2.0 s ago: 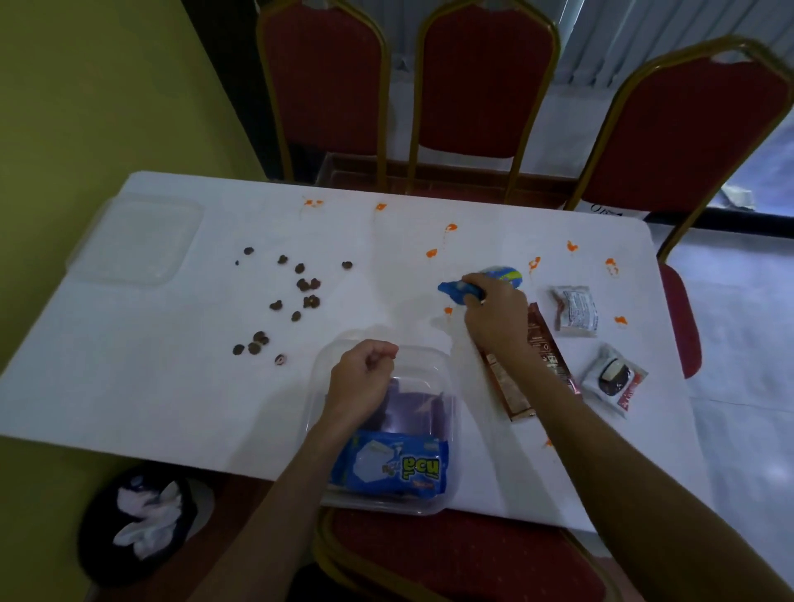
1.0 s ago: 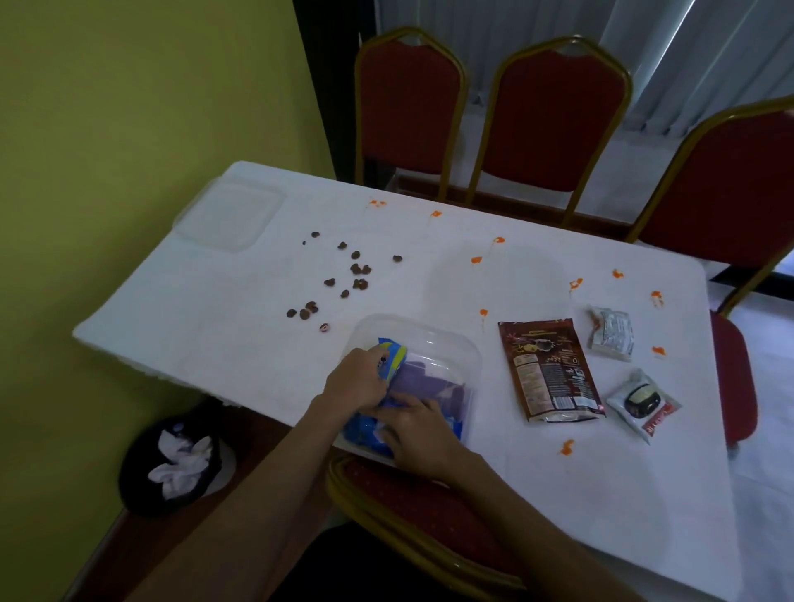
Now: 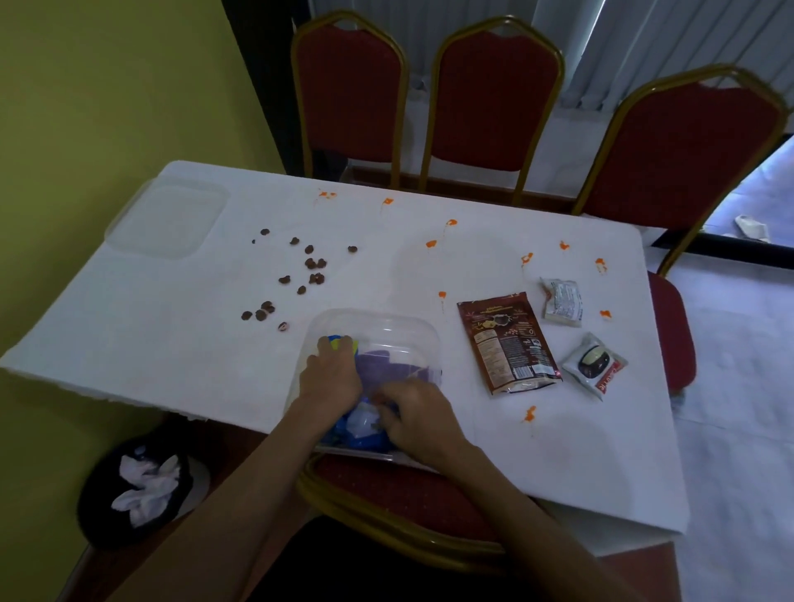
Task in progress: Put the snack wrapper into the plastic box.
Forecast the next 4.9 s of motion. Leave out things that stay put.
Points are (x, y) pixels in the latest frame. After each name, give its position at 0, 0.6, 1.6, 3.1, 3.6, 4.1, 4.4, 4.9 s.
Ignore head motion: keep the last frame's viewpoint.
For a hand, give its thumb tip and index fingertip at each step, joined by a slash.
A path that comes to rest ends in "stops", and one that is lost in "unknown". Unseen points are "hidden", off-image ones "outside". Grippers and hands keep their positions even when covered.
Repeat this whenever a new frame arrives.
blue Oreo cookie pack: (335, 348) (328, 370) stops
white choco pie packet: (594, 364) hidden (593, 326) (375, 362) (375, 360) (375, 359) (375, 357) (364, 351)
white choco pie packet: (562, 302) (562, 302) (562, 302) (455, 312) (390, 349) (397, 363) (397, 368) (415, 368)
brown Koko Krunch bag: (509, 344) (509, 344) (509, 344) (509, 344) (509, 344) (509, 344) (509, 344) (497, 332)
blue snack packet: (366, 426) (386, 429) stops
left hand: (351, 376)/(347, 346) (498, 340)/(503, 320) (558, 320)/(535, 305) (370, 353)/(358, 344) (370, 367)/(380, 355) (388, 378)/(389, 351) (381, 378)/(379, 351) (403, 362)/(404, 333)
right hand: (385, 408)/(376, 407) (569, 355)/(579, 336) (573, 339)/(614, 326) (483, 303)/(478, 295) (400, 362)/(408, 342) (407, 377)/(410, 372) (403, 384)/(408, 372) (465, 364)/(498, 332)

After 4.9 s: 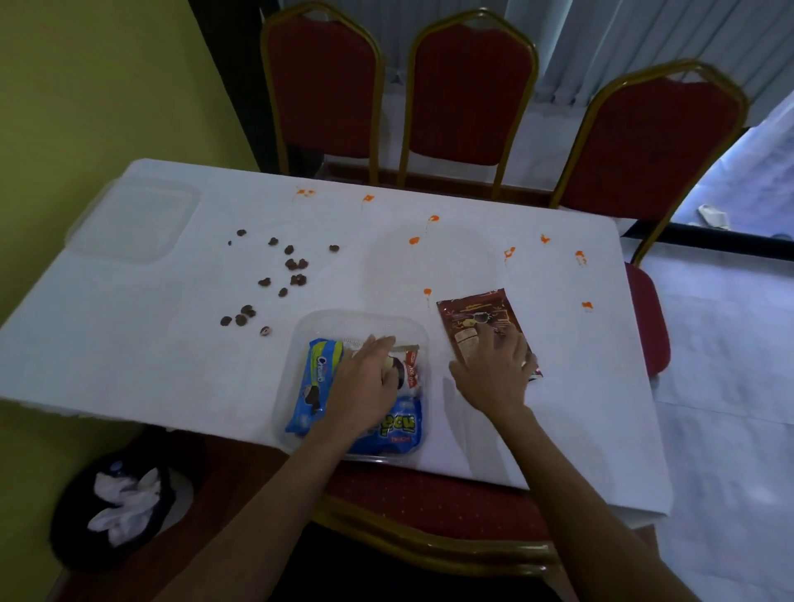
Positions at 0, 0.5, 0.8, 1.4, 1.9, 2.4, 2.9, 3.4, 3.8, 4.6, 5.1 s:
brown Koko Krunch bag: (484, 328) (485, 320) (490, 289) (362, 354) (363, 355) (365, 352) (366, 364) (354, 369) stops
left hand: (392, 363)/(391, 333) (400, 359)/(404, 338) (396, 356)/(398, 336) (322, 372)/(308, 359) (336, 373)/(335, 354) (361, 354)/(357, 334) (355, 361)/(351, 341) (340, 332)/(344, 329) (261, 277)/(268, 269) (151, 244)/(154, 233) (131, 216)/(129, 218)
right hand: (454, 361)/(485, 328) (484, 358)/(510, 339) (492, 329)/(494, 316) (392, 342)/(396, 365) (401, 351)/(424, 336) (375, 367)/(382, 339) (373, 365)/(381, 345) (358, 351)/(361, 332) (291, 299)/(290, 279) (172, 258)/(183, 250) (156, 246)/(169, 240)

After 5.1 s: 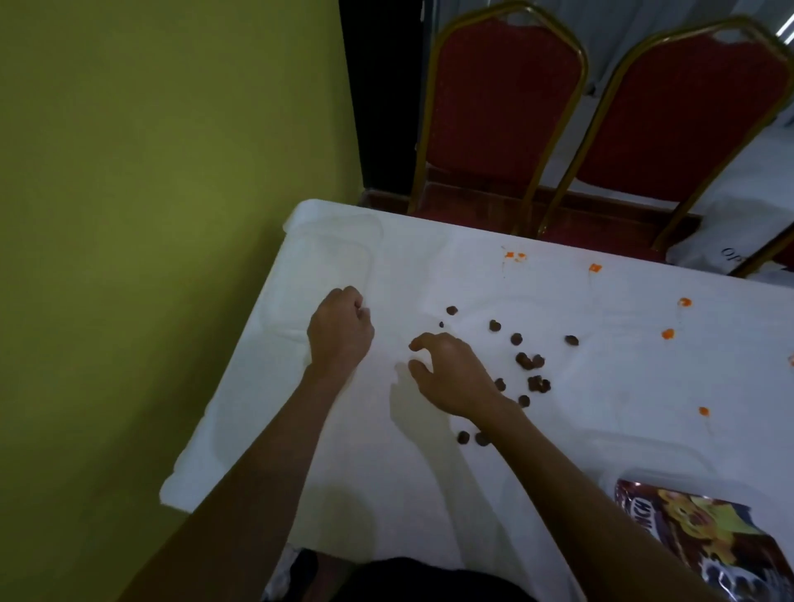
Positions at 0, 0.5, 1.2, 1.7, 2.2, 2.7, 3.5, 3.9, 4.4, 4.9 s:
brown Koko Krunch bag: (703, 542) (703, 542) (703, 542) (703, 542) (703, 542) (703, 542) (703, 542) (690, 556) (527, 445) (369, 290)
blue snack packet: (656, 601) (656, 601) (656, 601) (656, 601) (656, 601) (656, 601) (656, 601) (652, 586) (512, 488) (367, 343)
clear plastic box: (695, 540) (695, 540) (695, 540) (685, 580) (690, 583) (691, 580) (693, 578) (684, 576) (524, 481) (364, 313)
clear plastic lid: (323, 276) (433, 300) outside outside outside outside outside outside (543, 481) (362, 299)
left hand: (362, 308)/(359, 311) (406, 345)/(409, 356) (664, 552)/(656, 598) (660, 583)/outside (660, 586)/(631, 587) (662, 576)/(644, 591) (663, 585)/(640, 601) (640, 579)/(598, 567) (460, 470)/(446, 478) (304, 302)/(306, 315)
right hand: (411, 360)/(411, 343) (502, 311)/(510, 308) outside outside outside outside outside outside (597, 438)/(606, 465) (412, 298)/(430, 310)

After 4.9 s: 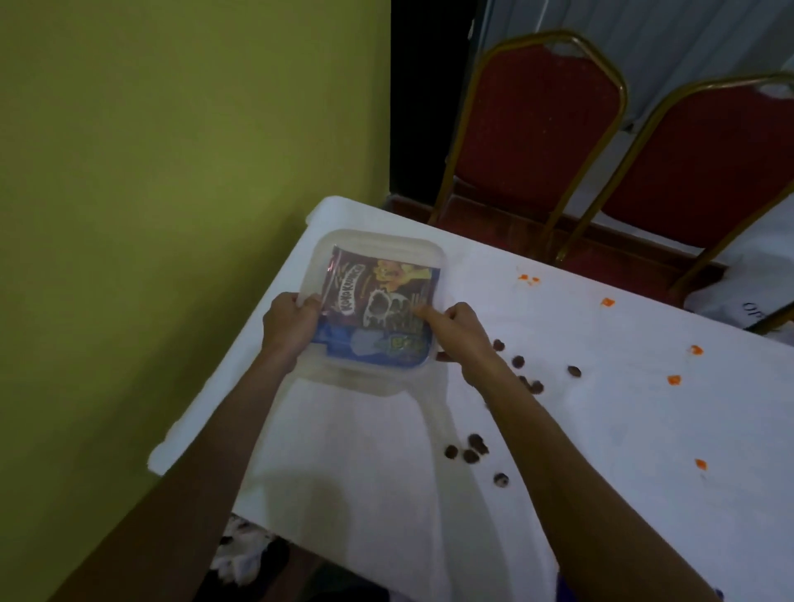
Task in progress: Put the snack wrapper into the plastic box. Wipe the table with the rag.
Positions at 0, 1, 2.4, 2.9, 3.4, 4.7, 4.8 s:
brown Koko Krunch bag: (378, 292) (351, 223) stops
blue snack packet: (370, 344) (331, 255) hidden hidden hidden hidden hidden
clear plastic box: (371, 314) (344, 238) stops
clear plastic lid: (371, 299) (345, 225) stops
purple rag: hidden hidden outside outside (528, 526) (567, 384) (529, 379)
chocolate cereal pieces: (509, 395) (509, 395) (509, 395) (509, 395) (509, 395) (466, 400) (466, 400)
left hand: (314, 294)/(315, 307) (296, 253)/(282, 260) outside/(573, 581) (552, 564)/(545, 536) (433, 473)/(435, 450) (410, 428)/(405, 394) (411, 428)/(406, 394)
right hand: (419, 305)/(436, 320) (374, 254)/(408, 264) outside/(635, 594) (636, 588)/(646, 568) (499, 492)/(529, 467) (557, 379)/(572, 364) (519, 373)/(530, 356)

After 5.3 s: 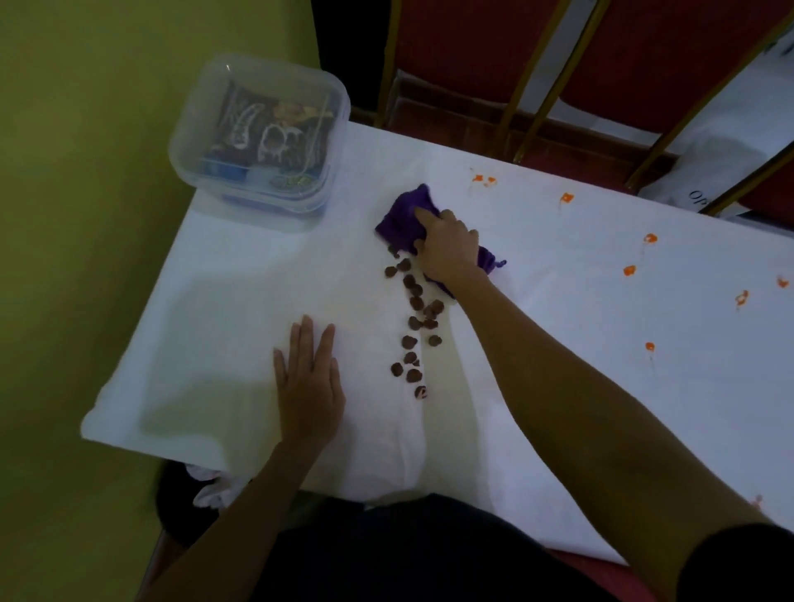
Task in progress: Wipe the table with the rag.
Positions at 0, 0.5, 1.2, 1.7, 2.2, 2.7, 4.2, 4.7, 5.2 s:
purple rag: (428, 236) (507, 321) (425, 317) (396, 292) (386, 315) (369, 372) (327, 351) (328, 348) (342, 336)
chocolate cereal pieces: (418, 312) (414, 332) (342, 340) (346, 342) (334, 360) (325, 356) (267, 366) stops
left hand: (327, 361)/(323, 329) (323, 367)/(318, 334) (321, 368)/(311, 336) (322, 368)/(314, 333) (296, 406)/(279, 373) (286, 428)/(272, 394) (244, 420)/(228, 386) stops
right hand: (423, 243)/(419, 215) (500, 312)/(518, 296) (421, 295)/(430, 295) (378, 283)/(400, 272) (374, 302)/(393, 288) (362, 354)/(381, 353) (296, 326)/(320, 309) (308, 343)/(315, 317) (312, 322)/(330, 289)

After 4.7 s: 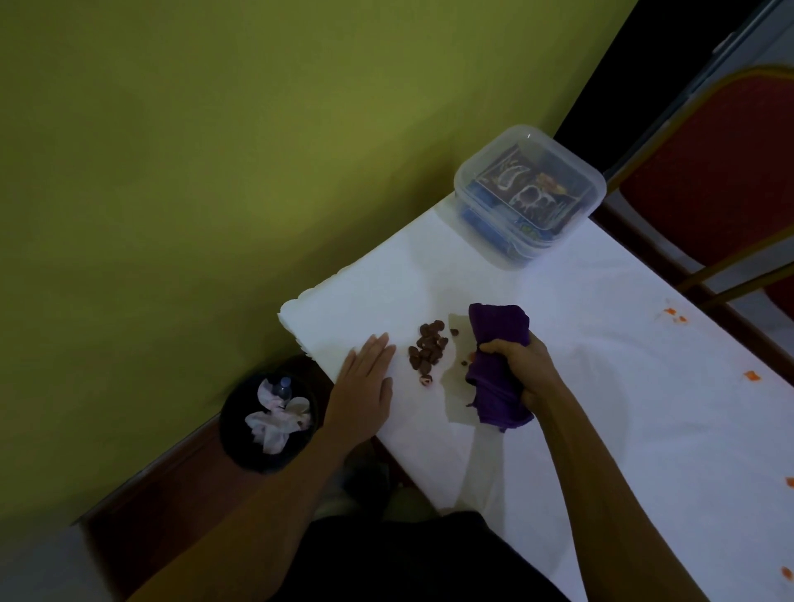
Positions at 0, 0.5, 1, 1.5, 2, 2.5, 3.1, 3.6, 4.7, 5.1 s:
purple rag: (500, 364) (511, 362) (461, 376) (482, 325) (480, 344) (446, 368) (487, 374) (504, 392) (504, 392) hidden
chocolate cereal pieces: (428, 349) (428, 349) (425, 348) (426, 349) (412, 368) (404, 370) (405, 369) (405, 369) (405, 369) hidden
left hand: (385, 377)/(388, 347) (386, 376)/(389, 347) (385, 376)/(389, 347) (377, 383)/(383, 351) (372, 388)/(369, 356) (368, 398)/(366, 360) (354, 415)/(348, 379) (315, 430)/(310, 401) (177, 500)/(186, 477) (225, 472)/(227, 462)
right hand: (481, 351)/(490, 335) (490, 337)/(511, 322) (456, 361)/(474, 349) (479, 316)/(485, 302) (477, 342)/(483, 324) (443, 365)/(459, 348) (482, 402)/(515, 371) (430, 405)/(442, 371) (241, 466)/(242, 443) (290, 431)/(293, 411)

